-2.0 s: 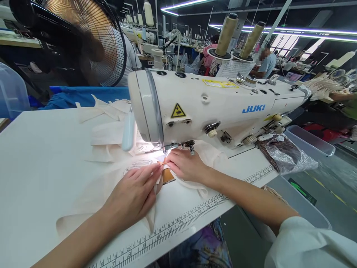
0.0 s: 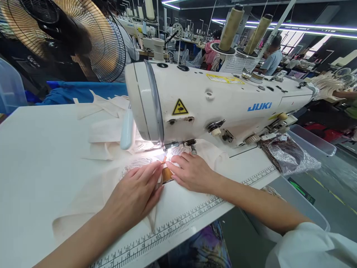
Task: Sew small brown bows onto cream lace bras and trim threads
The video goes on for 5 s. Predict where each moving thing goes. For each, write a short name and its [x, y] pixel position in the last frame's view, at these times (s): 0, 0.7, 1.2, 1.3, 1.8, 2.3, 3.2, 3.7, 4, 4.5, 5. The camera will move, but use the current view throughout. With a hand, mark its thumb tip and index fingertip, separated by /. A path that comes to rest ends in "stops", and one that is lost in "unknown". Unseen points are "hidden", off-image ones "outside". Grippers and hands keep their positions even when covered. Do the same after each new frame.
cream lace bra: [148, 159] [148, 158] [147, 148] [146, 146] [145, 145] [146, 147] [146, 148] [145, 147] stops
small brown bow: [165, 160] [165, 161] [164, 152] [165, 151] [165, 152] [166, 152] hidden hidden hidden hidden hidden
left hand: [162, 185]/[164, 169] [160, 183]/[165, 167] [157, 169]/[165, 159] [156, 169]/[165, 160] [155, 166]/[164, 159] [156, 166]/[166, 159] stops
right hand: [171, 175]/[168, 165] [171, 173]/[170, 163] [173, 162]/[169, 154] [173, 161]/[169, 155] [174, 159]/[170, 155] [175, 158]/[170, 154] [176, 157]/[171, 155] [177, 156]/[174, 155] stops

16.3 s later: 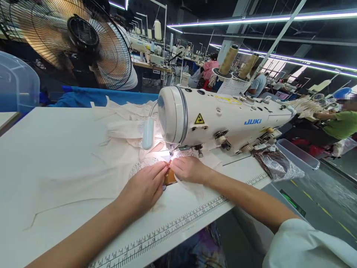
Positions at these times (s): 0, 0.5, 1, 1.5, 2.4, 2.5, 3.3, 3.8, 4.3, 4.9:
small brown bow: [170, 163] [169, 162] [169, 162] [171, 162] [172, 156] [173, 156] [173, 155] hidden hidden hidden
left hand: [161, 181]/[170, 169] [163, 179]/[171, 165] [165, 180]/[171, 168] [165, 181]/[172, 166] [166, 173]/[174, 164] [166, 172]/[175, 163] [167, 170]/[173, 161] [165, 170]/[172, 161] stops
right hand: [173, 166]/[175, 169] [174, 163]/[176, 168] [174, 164]/[173, 165] [176, 175]/[173, 167] [180, 165]/[176, 162] [181, 163]/[177, 161] [182, 160]/[179, 160] [181, 161]/[178, 161] [180, 158]/[176, 156] [179, 154]/[177, 156]

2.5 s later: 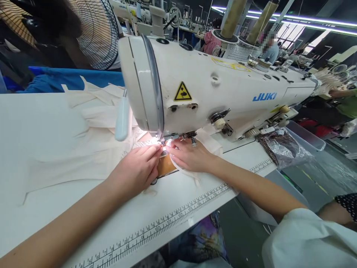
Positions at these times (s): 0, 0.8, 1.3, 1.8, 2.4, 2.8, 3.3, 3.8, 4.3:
right hand: [173, 153]/[170, 150] [175, 149]/[172, 150] [174, 151]/[172, 150] [173, 148]/[169, 145] [172, 143]/[170, 145] [173, 149]/[171, 146] stops

